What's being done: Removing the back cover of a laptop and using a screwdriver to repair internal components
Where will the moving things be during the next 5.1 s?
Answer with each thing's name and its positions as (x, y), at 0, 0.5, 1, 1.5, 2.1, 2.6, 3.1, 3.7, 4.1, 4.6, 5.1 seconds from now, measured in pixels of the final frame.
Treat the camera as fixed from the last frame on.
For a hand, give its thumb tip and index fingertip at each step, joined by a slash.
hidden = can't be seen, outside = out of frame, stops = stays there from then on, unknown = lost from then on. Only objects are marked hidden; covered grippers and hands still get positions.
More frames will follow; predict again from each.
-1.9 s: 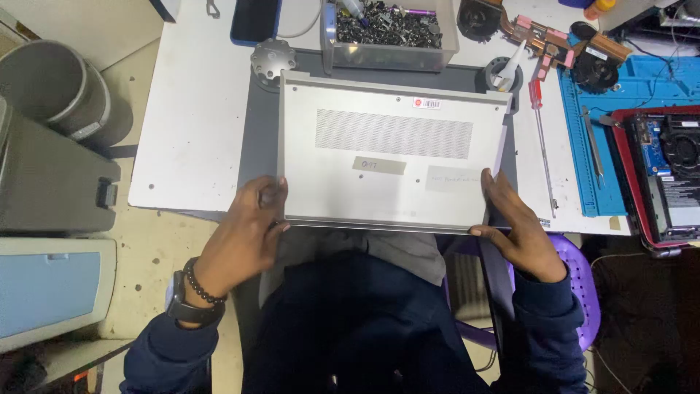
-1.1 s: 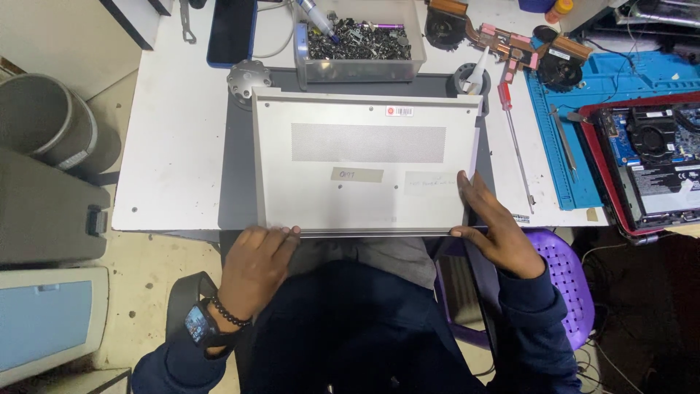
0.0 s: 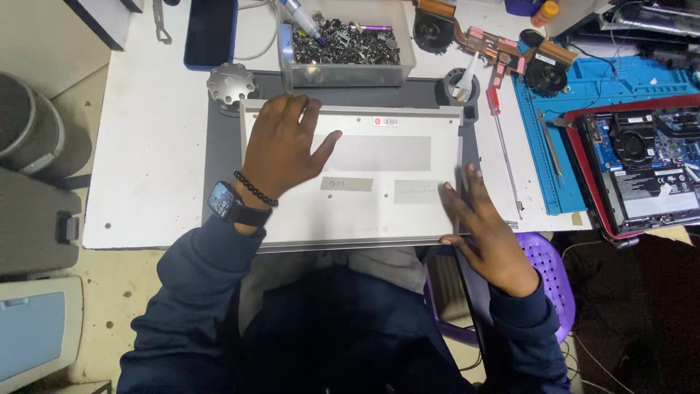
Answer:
silver laptop back cover: (350, 175) (350, 175) (349, 177) (351, 179) (351, 180) (351, 181) (350, 180) (349, 179) (347, 180) (334, 184) (317, 175)
left hand: (338, 133)/(318, 104) (336, 135)/(318, 108) (332, 141)/(316, 114) (330, 143)/(315, 116) (317, 150)/(314, 122) (329, 151)/(317, 119) (283, 257)/(273, 206) (258, 251)/(258, 239) (254, 256)/(258, 248) (262, 248)/(255, 234) (265, 253)/(250, 221)
right hand: (440, 237)/(440, 185) (454, 237)/(409, 207) (418, 239)/(418, 240) (424, 238)/(421, 239) (422, 237)/(420, 240) (420, 242)/(413, 232) (415, 251)/(406, 220) (394, 238)/(368, 214) (385, 243)/(370, 216) (307, 226)/(288, 175) (262, 147)/(248, 125)

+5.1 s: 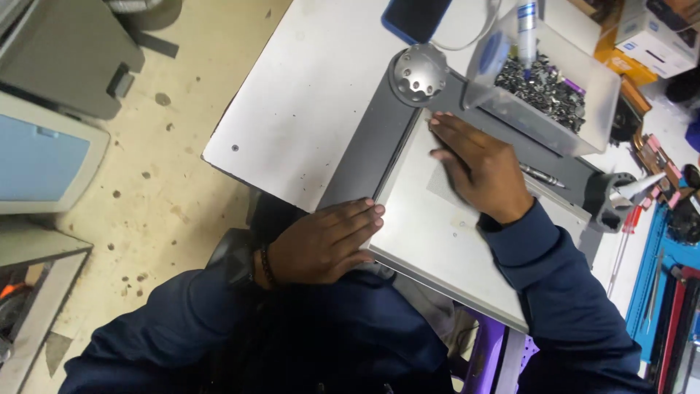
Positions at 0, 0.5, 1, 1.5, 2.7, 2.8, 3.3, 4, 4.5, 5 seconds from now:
left hand: (378, 262)/(383, 225) (378, 261)/(383, 224) (378, 261)/(384, 224) (379, 261)/(386, 224) (390, 270)/(398, 230) (401, 246)/(407, 217) (467, 207)/(492, 162) (469, 196)/(486, 160) (470, 191)/(486, 160) (467, 159)/(469, 146)
right hand: (428, 155)/(427, 125) (425, 129)/(427, 113) (428, 128)/(427, 129) (433, 133)/(437, 112) (428, 187)/(449, 139) (451, 205)/(469, 155) (549, 251)/(574, 214) (540, 246)/(567, 212) (540, 249)/(562, 216) (582, 257)/(594, 237)

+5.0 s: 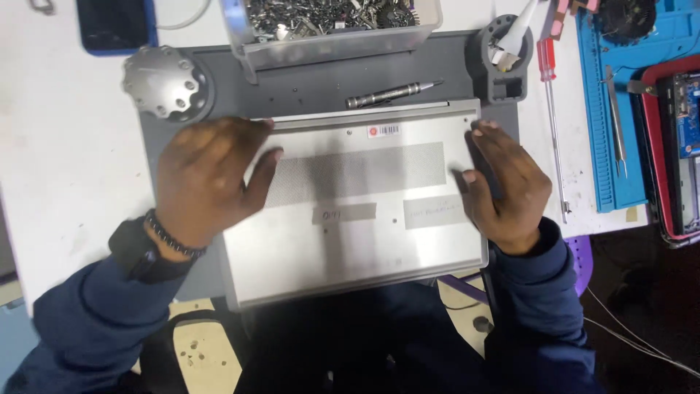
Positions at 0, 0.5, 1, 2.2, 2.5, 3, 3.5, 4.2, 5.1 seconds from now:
silver laptop back cover: (350, 201) (357, 205) (357, 201) (366, 184) (426, 104) (455, 83) (499, 85) (560, 94) (511, 70)
left hand: (277, 146)/(269, 131) (278, 149)/(257, 121) (251, 133)/(244, 107) (64, 70)/(85, 107) (25, 199)/(111, 114) (368, 308)/(375, 260) (374, 284)/(393, 260) (394, 271)/(406, 239) (438, 264)/(446, 245)
right hand: (469, 170)/(476, 134) (466, 186)/(483, 150) (476, 182)/(506, 143) (532, 192)/(581, 106) (607, 165)/(603, 80) (534, 142)/(525, 97) (532, 135)/(517, 103) (536, 148)/(541, 147) (522, 126)/(505, 102)

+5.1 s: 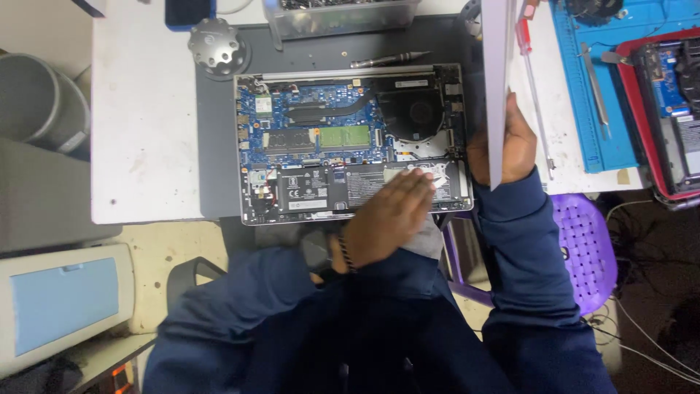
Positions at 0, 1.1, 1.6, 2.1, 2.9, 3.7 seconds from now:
silver laptop back cover: (498, 55) (528, 50) (535, 51) (541, 58) (539, 54) (488, 73)
left hand: (427, 208)/(435, 191) (455, 223)/(464, 202) (322, 225)/(320, 204) (306, 215)/(312, 203) (305, 215)/(313, 209) (345, 226)/(361, 214)
right hand: (512, 103)/(496, 84) (514, 105)/(512, 87) (520, 106)/(507, 77) (525, 104)/(503, 76) (519, 104)/(506, 75) (514, 95)/(493, 78)

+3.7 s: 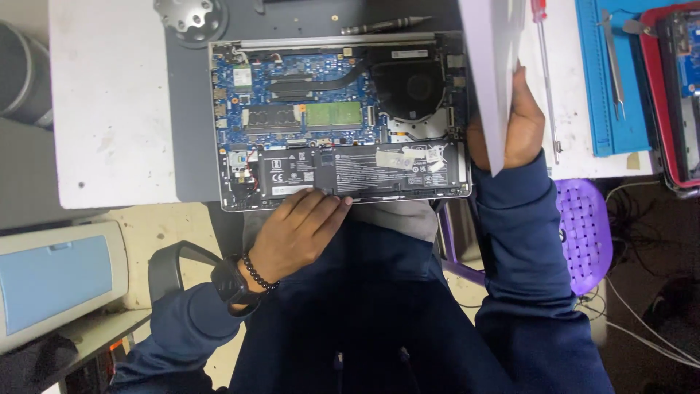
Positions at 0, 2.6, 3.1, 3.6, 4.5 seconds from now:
silver laptop back cover: (494, 44) (538, 31) (533, 99) (524, 72) (500, 5)
left hand: (331, 215)/(349, 201) (380, 221)/(379, 216) (363, 222)/(370, 211) (363, 220)/(366, 209) (337, 209)/(341, 197)
right hand: (521, 70)/(500, 50) (514, 83)/(508, 58) (529, 66)/(533, 73) unknown

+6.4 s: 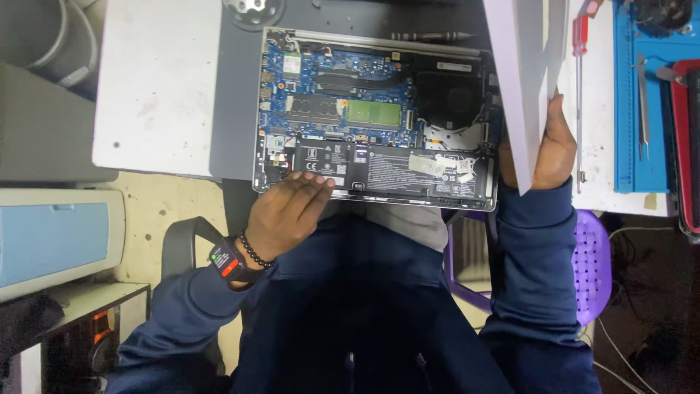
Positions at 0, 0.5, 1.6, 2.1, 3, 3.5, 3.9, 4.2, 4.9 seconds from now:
silver laptop back cover: (527, 60) (526, 43) (379, 119) (341, 153) (356, 191) (348, 158) (403, 108) (434, 107) (387, 126)
left hand: (321, 191)/(330, 183) (346, 216)/(358, 204) (294, 186)/(299, 173) (284, 203)/(288, 190) (287, 217)/(279, 174) (270, 200)/(271, 173) (324, 208)/(319, 187) (267, 204)/(256, 134) (263, 177)/(255, 153)
right hand: (560, 98)/(539, 73) (552, 104)/(530, 107) (539, 107)/(541, 79) outside outside/(12, 194) (334, 196)/(326, 117) (513, 166)/(516, 148) (533, 163)/(548, 116) (474, 169)/(505, 128)

